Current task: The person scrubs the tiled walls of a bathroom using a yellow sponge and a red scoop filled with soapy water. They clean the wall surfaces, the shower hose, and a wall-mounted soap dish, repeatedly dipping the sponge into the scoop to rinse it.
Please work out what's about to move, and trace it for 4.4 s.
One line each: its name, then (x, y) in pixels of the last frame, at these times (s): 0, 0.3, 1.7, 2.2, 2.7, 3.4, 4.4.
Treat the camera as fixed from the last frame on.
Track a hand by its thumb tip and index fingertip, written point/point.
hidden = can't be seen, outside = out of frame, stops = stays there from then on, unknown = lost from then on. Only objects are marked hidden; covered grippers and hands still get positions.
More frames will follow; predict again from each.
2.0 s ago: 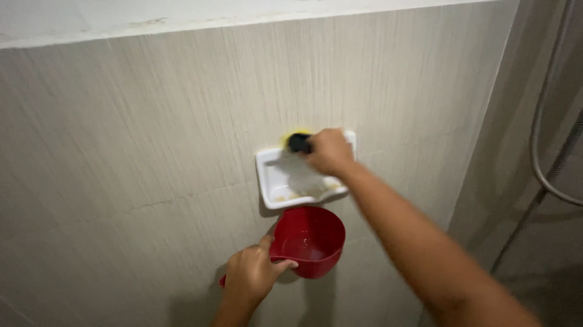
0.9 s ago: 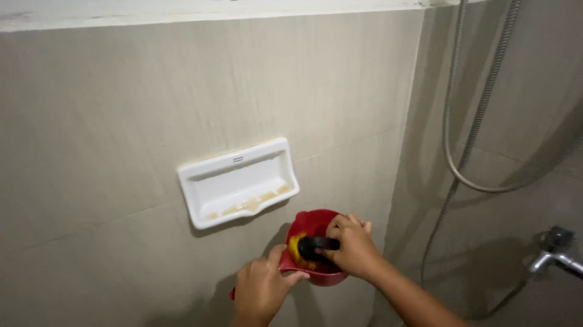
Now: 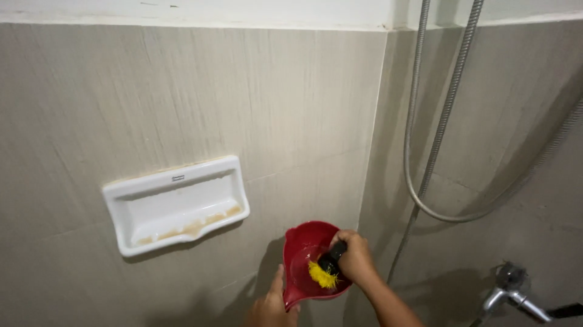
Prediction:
red plastic water scoop: (311, 272) (321, 269) outside outside outside outside outside
black scrub brush with yellow bristles: (326, 267) (328, 264) outside outside outside outside outside
right hand: (341, 253)/(334, 247) (345, 252)/(339, 241) outside outside outside outside outside

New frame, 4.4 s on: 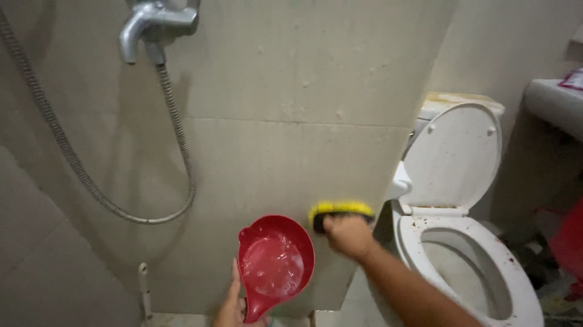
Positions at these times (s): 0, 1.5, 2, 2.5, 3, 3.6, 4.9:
red plastic water scoop: (275, 262) (211, 240) (250, 233) (285, 219) (255, 229) (160, 293) (107, 261)
black scrub brush with yellow bristles: (341, 215) (280, 115) (340, 156) (360, 183) (304, 177) (136, 247) (154, 147)
left hand: (261, 302)/(234, 257) (193, 294)/(164, 235) (229, 286)/(201, 228) (271, 267)/(241, 210) (236, 283)/(208, 224) outside/(108, 278) (67, 321)/(53, 260)
right hand: (333, 232)/(332, 227) (268, 128)/(273, 127) (331, 175)/(331, 167) (349, 197)/(348, 195) (292, 193)/(292, 191) (133, 260)/(140, 254) (158, 163)/(139, 138)

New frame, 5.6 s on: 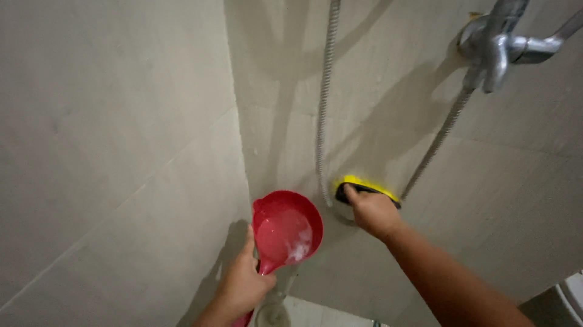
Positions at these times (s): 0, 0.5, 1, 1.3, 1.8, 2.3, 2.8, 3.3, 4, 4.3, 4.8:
red plastic water scoop: (286, 229) (272, 232) (264, 235) (249, 247) (257, 231) (244, 219) (253, 235) (249, 227) (262, 220) (241, 209) (212, 233)
black scrub brush with yellow bristles: (366, 193) (268, 204) (267, 130) (290, 166) (287, 153) (257, 189) (244, 225) (255, 247) (268, 238) (250, 224) (214, 250)
left hand: (272, 276)/(242, 226) (264, 275)/(234, 219) (253, 291)/(217, 236) (241, 302)/(201, 252) (249, 282)/(213, 231) (242, 267)/(202, 222) (245, 295)/(206, 234) (238, 299)/(196, 230) (265, 291)/(209, 236) (246, 276)/(186, 227) (215, 308)/(151, 255)
right hand: (360, 204)/(350, 187) (261, 220)/(267, 200) (271, 148)/(280, 120) (284, 182)/(271, 159) (282, 167)/(268, 142) (270, 205)/(269, 190) (261, 239)/(262, 221) (281, 234)/(256, 218) (290, 243)/(270, 217) (276, 224)/(254, 202) (237, 260)/(223, 236)

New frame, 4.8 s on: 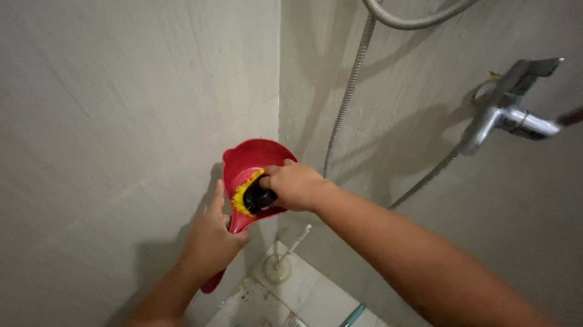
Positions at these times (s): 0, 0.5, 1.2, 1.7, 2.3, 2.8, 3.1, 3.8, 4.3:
red plastic water scoop: (257, 180) (261, 203) (234, 223) (225, 219) (211, 222) (165, 253) (144, 267) (118, 282) (90, 292)
black scrub brush with yellow bristles: (255, 193) (260, 215) (256, 77) (251, 120) (210, 104) (204, 181) (99, 85) (97, 133) (52, 130)
left hand: (244, 233)/(211, 180) (251, 252)/(220, 209) (226, 267)/(192, 217) (212, 267)/(180, 216) (192, 273)/(163, 218) (147, 308)/(115, 261) outside/(88, 270) outside/(52, 281) outside/(19, 294)
right hand: (270, 208)/(265, 186) (278, 228)/(273, 218) (268, 106)/(268, 61) (271, 136)/(254, 107) (232, 122)/(216, 84) (219, 188)/(202, 163) (128, 116)/(100, 73) (121, 151)/(92, 110) (89, 146)/(50, 98)

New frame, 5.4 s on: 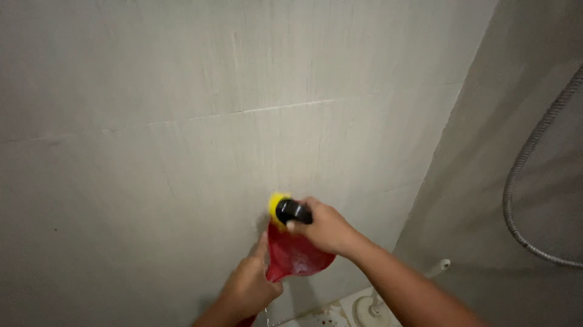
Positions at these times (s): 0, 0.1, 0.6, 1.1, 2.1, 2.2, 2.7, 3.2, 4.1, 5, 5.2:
red plastic water scoop: (299, 247) (301, 241) (293, 248) (283, 265) (301, 246) (308, 241) (364, 237) (395, 222) (321, 247) (304, 248) (431, 241)
black scrub brush with yellow bristles: (290, 211) (290, 224) (305, 143) (302, 182) (314, 198) (338, 198) (371, 196) (392, 236) (326, 265) (310, 286) (429, 280)
left hand: (280, 284)/(262, 229) (279, 286)/(259, 230) (269, 299)/(251, 238) (260, 313)/(250, 245) (275, 288)/(264, 233) (284, 285)/(271, 232) (347, 273)/(329, 222) (381, 266)/(358, 212) outside/(258, 250) outside/(255, 257) outside/(379, 249)
right hand: (289, 222)/(297, 202) (292, 236)/(304, 221) (304, 170)/(302, 163) (316, 194)/(306, 165) (325, 208)/(314, 185) (345, 209)/(339, 185) (387, 215)/(378, 183) (400, 249)/(389, 215) (357, 272)/(348, 252) (349, 309)/(329, 244) outside/(444, 263)

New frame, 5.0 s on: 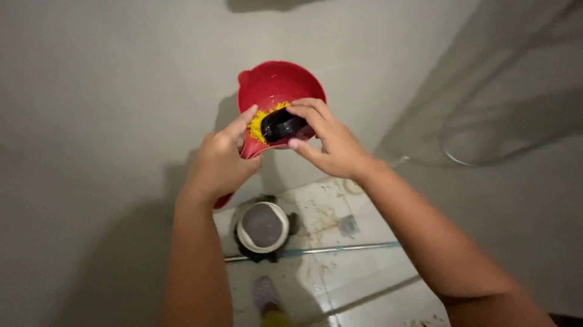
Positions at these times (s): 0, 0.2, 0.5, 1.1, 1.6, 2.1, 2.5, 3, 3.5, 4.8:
red plastic water scoop: (279, 105) (343, 111) (414, 142) (420, 171) (371, 178) (302, 183) (236, 188) (201, 190) (186, 178) hidden
black scrub brush with yellow bristles: (279, 124) (338, 131) (400, 160) (404, 187) (356, 197) (293, 204) (229, 208) (191, 181) (172, 172) (131, 40)
left hand: (258, 157)/(253, 106) (310, 162)/(317, 112) (370, 193)/(379, 129) (375, 200)/(370, 181) (331, 212)/(323, 196) (263, 226)/(252, 198) (194, 232)/(182, 206) (161, 241)/(147, 208) (154, 232)/(136, 200) unknown
right hand: (296, 138)/(292, 106) (354, 170)/(345, 123) (406, 192)/(417, 168) (415, 219)/(423, 198) (374, 223)/(375, 204) (314, 225)/(312, 212) (248, 230)/(241, 217) (203, 201)/(206, 194) (174, 193)/(180, 165) (143, 55)/(117, 30)

